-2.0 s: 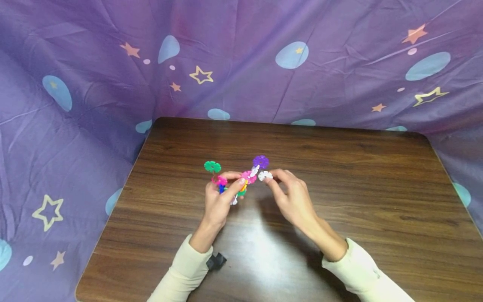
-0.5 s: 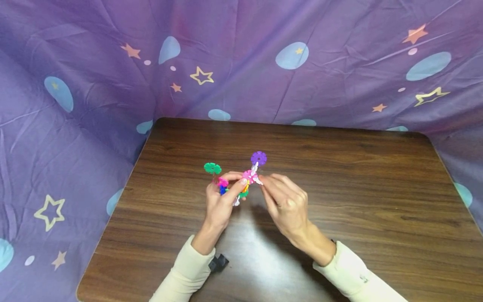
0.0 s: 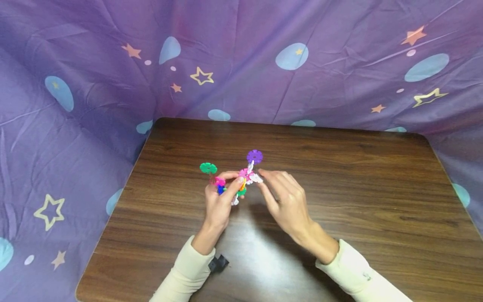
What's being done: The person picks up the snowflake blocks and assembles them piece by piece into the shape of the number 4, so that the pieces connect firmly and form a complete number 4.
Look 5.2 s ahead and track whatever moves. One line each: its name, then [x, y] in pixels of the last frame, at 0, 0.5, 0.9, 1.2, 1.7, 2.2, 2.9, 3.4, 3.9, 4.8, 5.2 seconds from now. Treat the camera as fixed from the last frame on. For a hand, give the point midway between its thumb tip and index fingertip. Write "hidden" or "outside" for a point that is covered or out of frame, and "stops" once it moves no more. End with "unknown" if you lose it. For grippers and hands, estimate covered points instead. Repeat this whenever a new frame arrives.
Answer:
brown snowflake block: hidden hidden hidden hidden hidden hidden hidden [260, 176] [266, 186] [268, 198] [271, 202]
right hand: [265, 177] [275, 174] [281, 177] [282, 182] [280, 181] [274, 178] [267, 173] [268, 177] [272, 182] [277, 195] [278, 199]

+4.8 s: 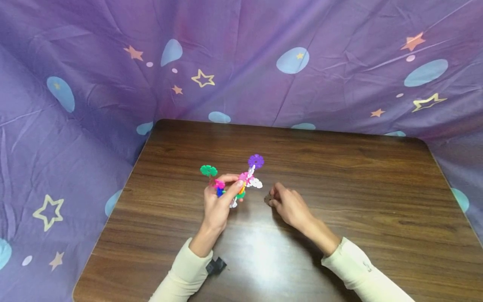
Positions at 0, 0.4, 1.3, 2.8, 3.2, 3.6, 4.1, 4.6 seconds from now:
multicolored snowflake block assembly: [233, 183] [234, 183] [232, 183] [235, 183] [234, 183] [237, 181] [253, 171] [267, 160]
white snowflake block: [256, 183] [256, 183] [255, 183] [258, 183] [257, 183] [256, 184] [261, 185] [270, 181]
brown snowflake block: [268, 200] [271, 204] [271, 192] [269, 185] [267, 183] [266, 187] [259, 192] [266, 190]
left hand: [248, 180] [248, 180] [248, 180] [251, 181] [250, 180] [250, 179] [261, 174] [275, 164]
right hand: [277, 198] [278, 202] [279, 194] [274, 186] [271, 184] [271, 187] [268, 193] [270, 188]

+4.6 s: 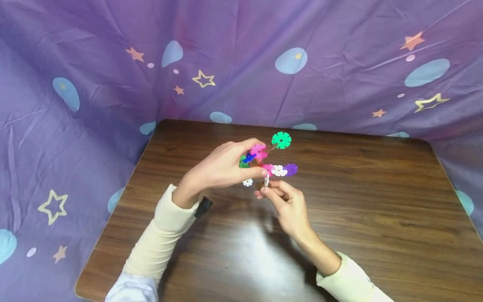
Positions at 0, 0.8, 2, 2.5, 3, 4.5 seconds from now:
multicolored snowflake block assembly: [264, 159] [260, 156] [235, 158] [236, 160] [239, 161] [240, 164]
white snowflake block: [266, 180] [272, 173] [249, 173] [250, 175] [251, 177] [252, 181]
brown snowflake block: [263, 189] [265, 178] hidden hidden hidden hidden
left hand: [272, 163] [249, 167] [251, 164] [251, 165] [252, 167] [253, 170]

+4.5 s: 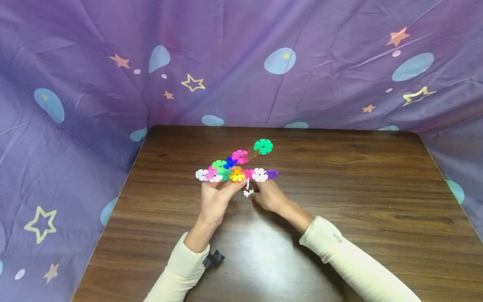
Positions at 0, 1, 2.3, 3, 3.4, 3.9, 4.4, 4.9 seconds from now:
white snowflake block: [248, 193] [275, 170] [247, 166] [241, 165] [237, 167] [235, 166] [235, 164] [240, 168]
left hand: [248, 173] [249, 174] [248, 172] [249, 171] [246, 171] [245, 170] [240, 169] [242, 172]
right hand: [255, 188] [284, 169] [263, 164] [257, 167] [255, 167] [253, 166] [274, 177] [272, 196]

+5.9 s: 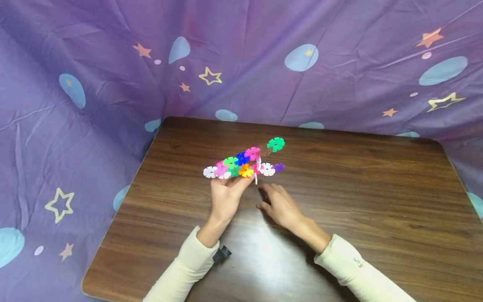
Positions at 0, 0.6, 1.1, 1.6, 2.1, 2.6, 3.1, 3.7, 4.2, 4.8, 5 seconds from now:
brown snowflake block: hidden hidden hidden hidden [254, 202] [262, 192] [275, 180] [281, 161] [273, 160] [267, 158] [267, 159]
right hand: [265, 195] [253, 189] [249, 184] [247, 188] [259, 200] [268, 188] [281, 174] [290, 161] [282, 161] [278, 159] [275, 159]

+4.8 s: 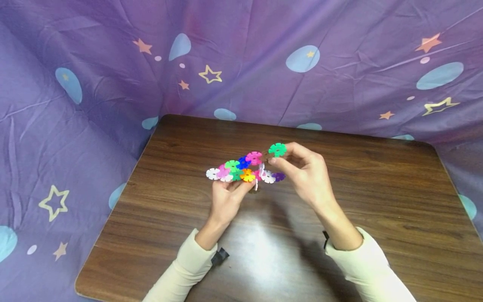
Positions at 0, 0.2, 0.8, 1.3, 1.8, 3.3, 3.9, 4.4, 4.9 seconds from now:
multicolored snowflake block assembly: [245, 169] [246, 170] [247, 172] [248, 169] [246, 168] [256, 172] stops
white snowflake block: [257, 185] [257, 185] [259, 187] [258, 186] [258, 187] [267, 193] [266, 194] stops
white snowflake block: [262, 169] [262, 170] [264, 173] [264, 170] [263, 171] [272, 174] stops
brown snowflake block: [268, 159] [268, 159] [267, 160] [270, 159] [274, 142] [293, 153] stops
left hand: [258, 173] [258, 173] [261, 175] [262, 174] [261, 177] [270, 185] stops
right hand: [278, 159] [276, 159] [275, 164] [279, 155] [282, 145] [297, 152] [295, 153] stops

